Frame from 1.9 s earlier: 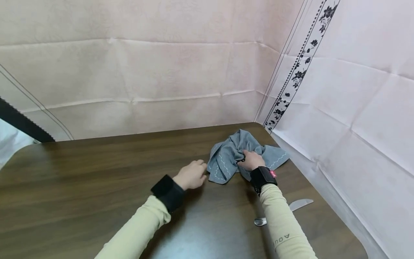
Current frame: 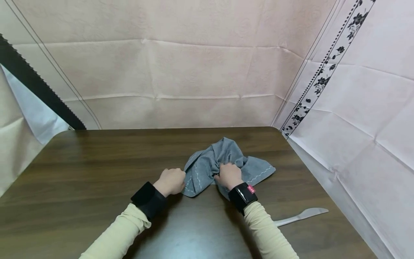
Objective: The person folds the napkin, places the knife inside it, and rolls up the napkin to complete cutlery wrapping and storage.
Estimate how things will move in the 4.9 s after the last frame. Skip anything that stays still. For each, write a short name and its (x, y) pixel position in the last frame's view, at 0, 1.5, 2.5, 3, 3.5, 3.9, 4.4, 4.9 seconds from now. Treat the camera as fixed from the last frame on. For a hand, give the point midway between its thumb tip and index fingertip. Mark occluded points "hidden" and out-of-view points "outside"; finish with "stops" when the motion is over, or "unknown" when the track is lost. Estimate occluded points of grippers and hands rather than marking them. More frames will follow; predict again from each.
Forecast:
gray cloth napkin with white stitching: (219, 163) (183, 172) (180, 178) (180, 181) (176, 181) (174, 183) (173, 195) (172, 193)
left hand: (181, 184) (143, 189) (162, 157) (156, 160) (137, 157) (141, 156) (153, 147) (154, 147)
right hand: (217, 173) (180, 188) (166, 156) (178, 155) unknown

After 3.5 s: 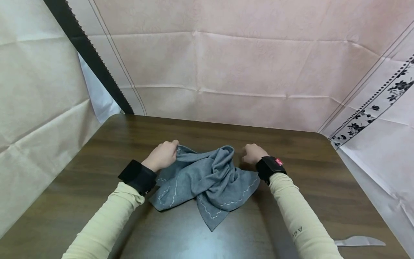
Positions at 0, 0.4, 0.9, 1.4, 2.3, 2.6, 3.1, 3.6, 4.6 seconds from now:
gray cloth napkin with white stitching: (210, 178) (209, 180) (207, 192) (206, 190) (208, 190) (209, 191) (211, 187) (212, 186) (216, 178)
left hand: (176, 149) (179, 148) (191, 141) (193, 141) (192, 139) (191, 137) (185, 138) (180, 138) (188, 157)

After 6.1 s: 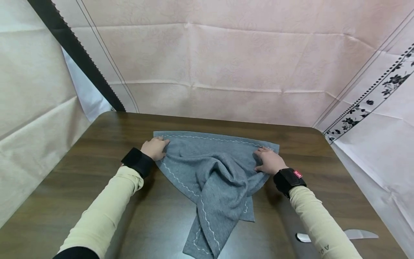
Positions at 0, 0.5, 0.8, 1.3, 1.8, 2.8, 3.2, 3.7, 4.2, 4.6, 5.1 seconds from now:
gray cloth napkin with white stitching: (219, 175) (219, 175) (219, 167) (220, 167) (221, 167) (223, 166) (224, 169) (229, 166) (227, 161) (227, 161) (223, 174)
left hand: (167, 148) (184, 167) (187, 159) (210, 208) (220, 227) (208, 146) (228, 148) (232, 166) (199, 171) (174, 171) (151, 200)
right hand: (252, 161) (244, 170) (244, 162) (246, 201) (240, 211) (236, 209) (238, 166) (268, 149) (291, 152) (302, 156) (281, 194)

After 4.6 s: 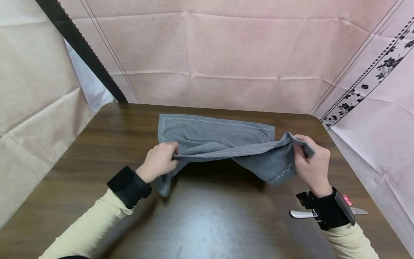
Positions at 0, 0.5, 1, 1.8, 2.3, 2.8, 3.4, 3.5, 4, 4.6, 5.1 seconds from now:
gray cloth napkin with white stitching: (223, 147) (219, 159) (218, 164) stops
left hand: (173, 157) (152, 183) (170, 148) (172, 147) (169, 146) (170, 144) (176, 158) (175, 160) (208, 147) (204, 156) (193, 184)
right hand: (293, 140) (274, 176) (261, 167) (254, 152) (258, 150) (258, 149) (252, 165) unknown

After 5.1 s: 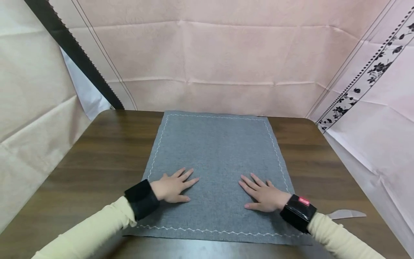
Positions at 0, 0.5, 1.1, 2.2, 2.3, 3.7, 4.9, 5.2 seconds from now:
left hand: (193, 189) (171, 195) (141, 216) (145, 202) (151, 198) (171, 185) (192, 190) (192, 191)
right hand: (240, 194) (268, 204) (269, 203) (220, 193) (211, 194) (180, 174) (210, 154) (216, 148)

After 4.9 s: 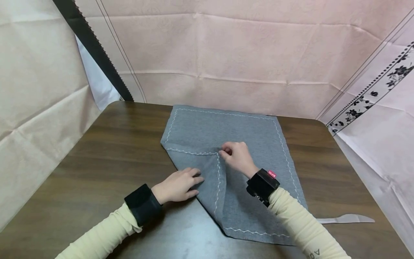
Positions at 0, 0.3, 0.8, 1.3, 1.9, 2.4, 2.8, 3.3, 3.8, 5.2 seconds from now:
gray cloth napkin with white stitching: (226, 164) (226, 164) (227, 164) (228, 164) (232, 163) (237, 161) (241, 158) (245, 155) (249, 151) (252, 150)
left hand: (200, 186) (199, 186) (205, 186) (210, 184) (215, 183) (218, 180) (223, 179) (226, 178) (229, 176) (234, 169)
right hand: (219, 151) (226, 145) (238, 137) (247, 133) (257, 128) (265, 126) (268, 124) (272, 121) (276, 118) (263, 136)

